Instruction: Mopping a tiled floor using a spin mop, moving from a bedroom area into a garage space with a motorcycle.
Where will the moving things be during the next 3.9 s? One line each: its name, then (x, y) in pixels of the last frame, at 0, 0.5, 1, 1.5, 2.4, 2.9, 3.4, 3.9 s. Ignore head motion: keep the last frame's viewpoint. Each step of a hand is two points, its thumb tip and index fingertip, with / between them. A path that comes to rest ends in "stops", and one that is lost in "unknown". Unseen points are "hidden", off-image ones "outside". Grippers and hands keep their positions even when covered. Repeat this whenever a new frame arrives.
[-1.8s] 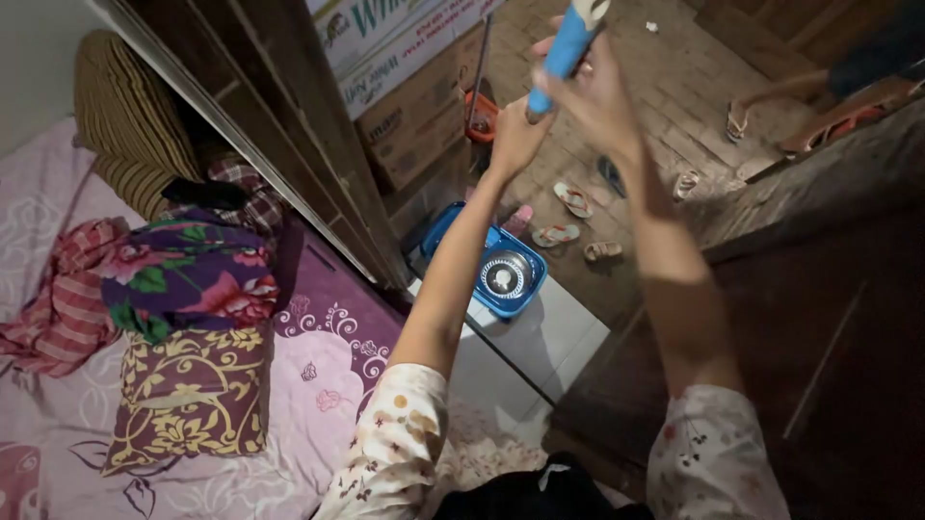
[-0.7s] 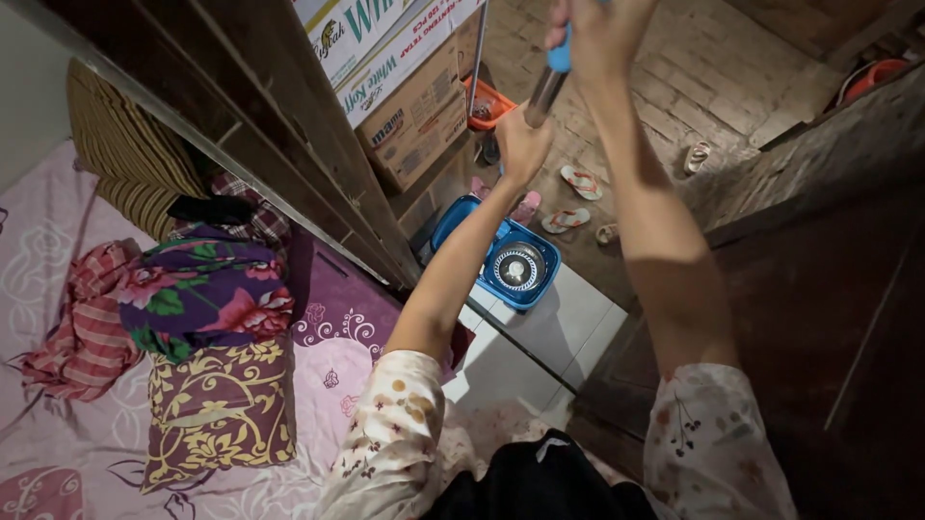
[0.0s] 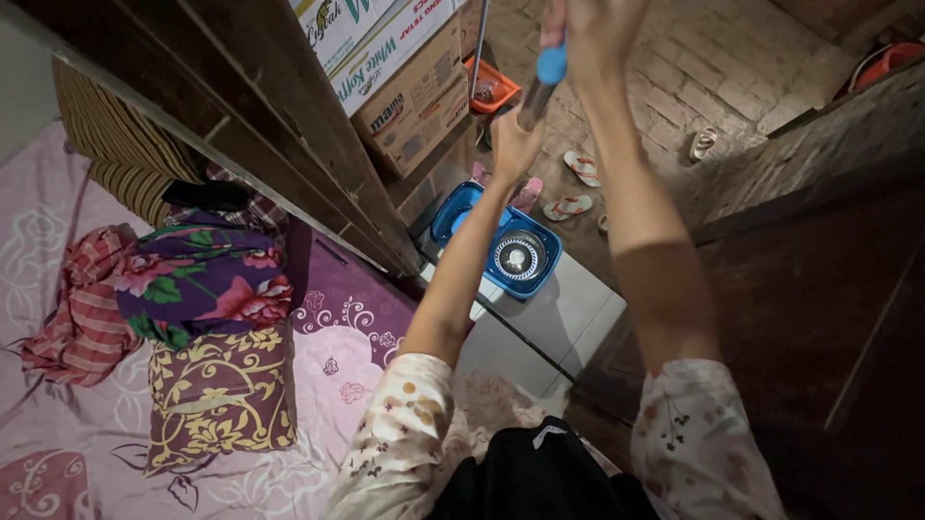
blue spin mop with metal handle: (529, 118) (526, 152) (534, 155) (523, 151) (525, 129) (523, 132) (517, 145) (521, 142)
left hand: (542, 116)/(535, 112) (547, 147)/(541, 157) (550, 157)/(543, 160) (543, 158)/(541, 167) (541, 138)/(536, 129) (542, 140)/(533, 145) (533, 150)/(531, 148) (539, 150)/(537, 156)
right hand: outside/(564, 7) (557, 42)/(570, 52) (569, 71)/(590, 72) (544, 78)/(560, 77) (534, 32)/(544, 52) (534, 18)/(546, 32) (527, 61)/(543, 61) (536, 68)/(552, 66)

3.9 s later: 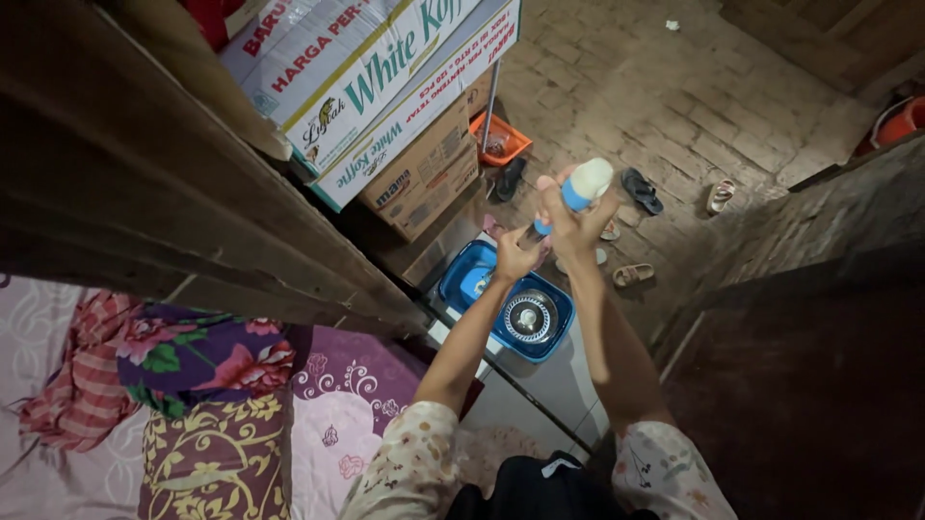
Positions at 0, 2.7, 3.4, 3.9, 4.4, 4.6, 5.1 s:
blue spin mop with metal handle: (529, 238) (700, 365) (698, 370) (639, 344) (677, 359) (670, 354) (643, 348)
left hand: (549, 237)/(546, 242) (784, 324)/(750, 306) (731, 342)/(704, 312) (657, 329)/(643, 300) (702, 310)/(687, 305) (685, 310)/(672, 302) (645, 318)/(643, 301)

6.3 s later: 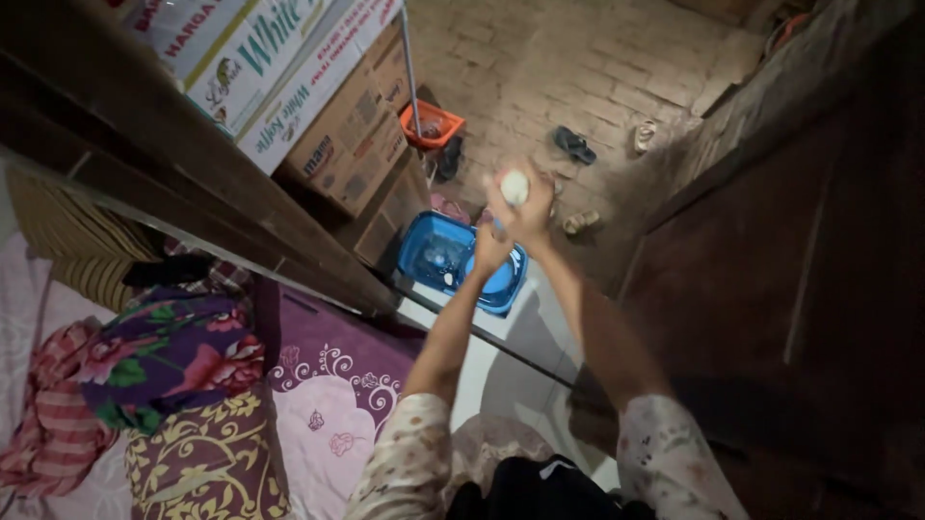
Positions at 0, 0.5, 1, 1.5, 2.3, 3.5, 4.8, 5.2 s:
blue spin mop with metal handle: (500, 224) (525, 184) (505, 220) (512, 236) (539, 206) (518, 174) (494, 241) (493, 217)
left hand: (515, 228)/(515, 223) (544, 176)/(539, 176) (519, 220)/(519, 217) (528, 240)/(526, 240) (563, 189)/(552, 199) (548, 172)/(536, 176) (513, 238)/(513, 224) (520, 218)/(512, 217)
right hand: (493, 177)/(505, 178) (529, 91)/(550, 86) (497, 160)/(514, 159) (513, 194)/(523, 193) (577, 53)/(598, 44) (536, 84)/(558, 73) (479, 199)/(492, 196) (480, 153)/(491, 149)

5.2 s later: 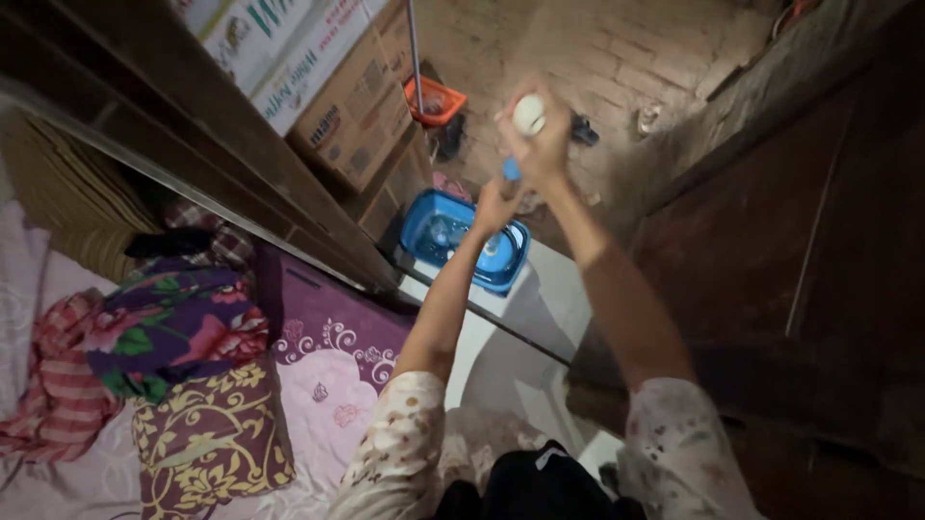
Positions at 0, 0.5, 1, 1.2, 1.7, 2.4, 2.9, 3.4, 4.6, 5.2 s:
blue spin mop with metal handle: (509, 182) (520, 176) (506, 162) (524, 141) (526, 155) (513, 164) (518, 156) (536, 126) (561, 24) (569, 40)
left hand: (532, 187)/(524, 186) (536, 200)/(523, 187) (522, 184)/(511, 181) (537, 169)/(520, 170) (578, 98)/(561, 92) (563, 41)/(547, 62) (583, 16)/(564, 44) (611, 18)/outside outside (607, 27)/(601, 41)
right hand: (503, 111)/(515, 107) (562, 18)/(557, 28) (509, 211)/(504, 191) (500, 204)/(505, 181) (521, 138)/(517, 119) (546, 139)/(508, 155) (536, 111)/(514, 130) (534, 149)/(510, 176) (496, 212)/(547, 169) (500, 204)/(553, 174)

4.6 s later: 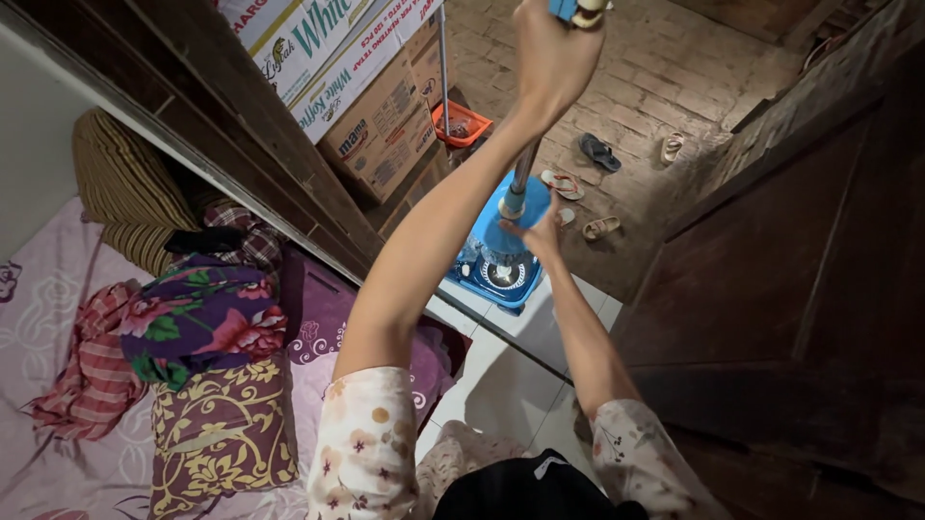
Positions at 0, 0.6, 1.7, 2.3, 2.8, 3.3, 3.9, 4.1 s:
blue spin mop with metal handle: (556, 51) (567, 65) (547, 73) (512, 90) (526, 129) (515, 164) (488, 209) (455, 239)
left hand: (595, 1)/(587, 9) (591, 52)/(587, 65) (574, 63)/(567, 76) (546, 80)/(542, 92) (545, 132)/(540, 141) (529, 183)/(522, 169) (506, 231)/(499, 219) (484, 249)/(473, 240)
right hand: (497, 224)/(550, 187) (504, 218)/(557, 192) (514, 249)/(574, 210) (514, 227)/(573, 189) (591, 56)/(565, 56) (556, 11)/(507, 68) (490, 67)/(457, 130) (392, 99)/(382, 170)

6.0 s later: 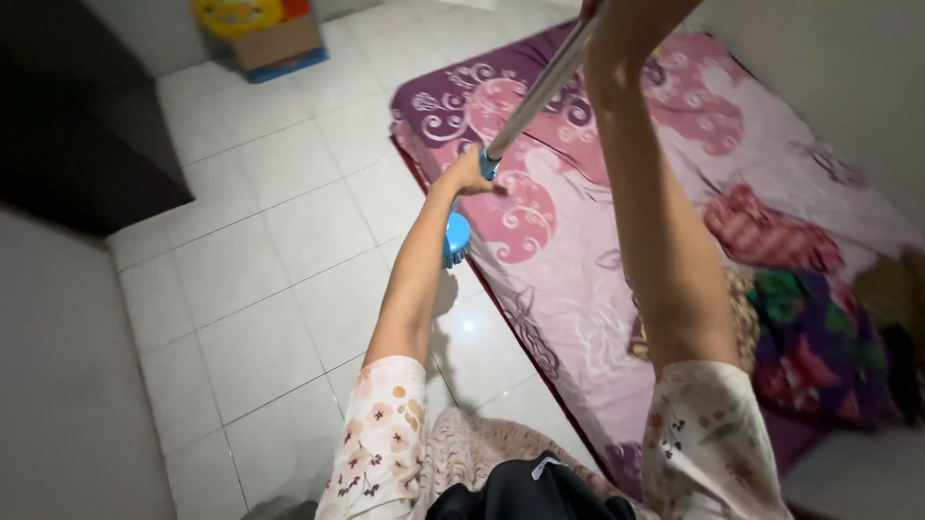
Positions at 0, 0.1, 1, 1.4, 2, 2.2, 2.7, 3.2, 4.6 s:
blue spin mop with metal handle: (491, 159) (476, 143) outside outside outside outside outside outside outside
left hand: (514, 187)/(482, 149) (508, 162)/(475, 110) outside outside outside outside outside outside outside

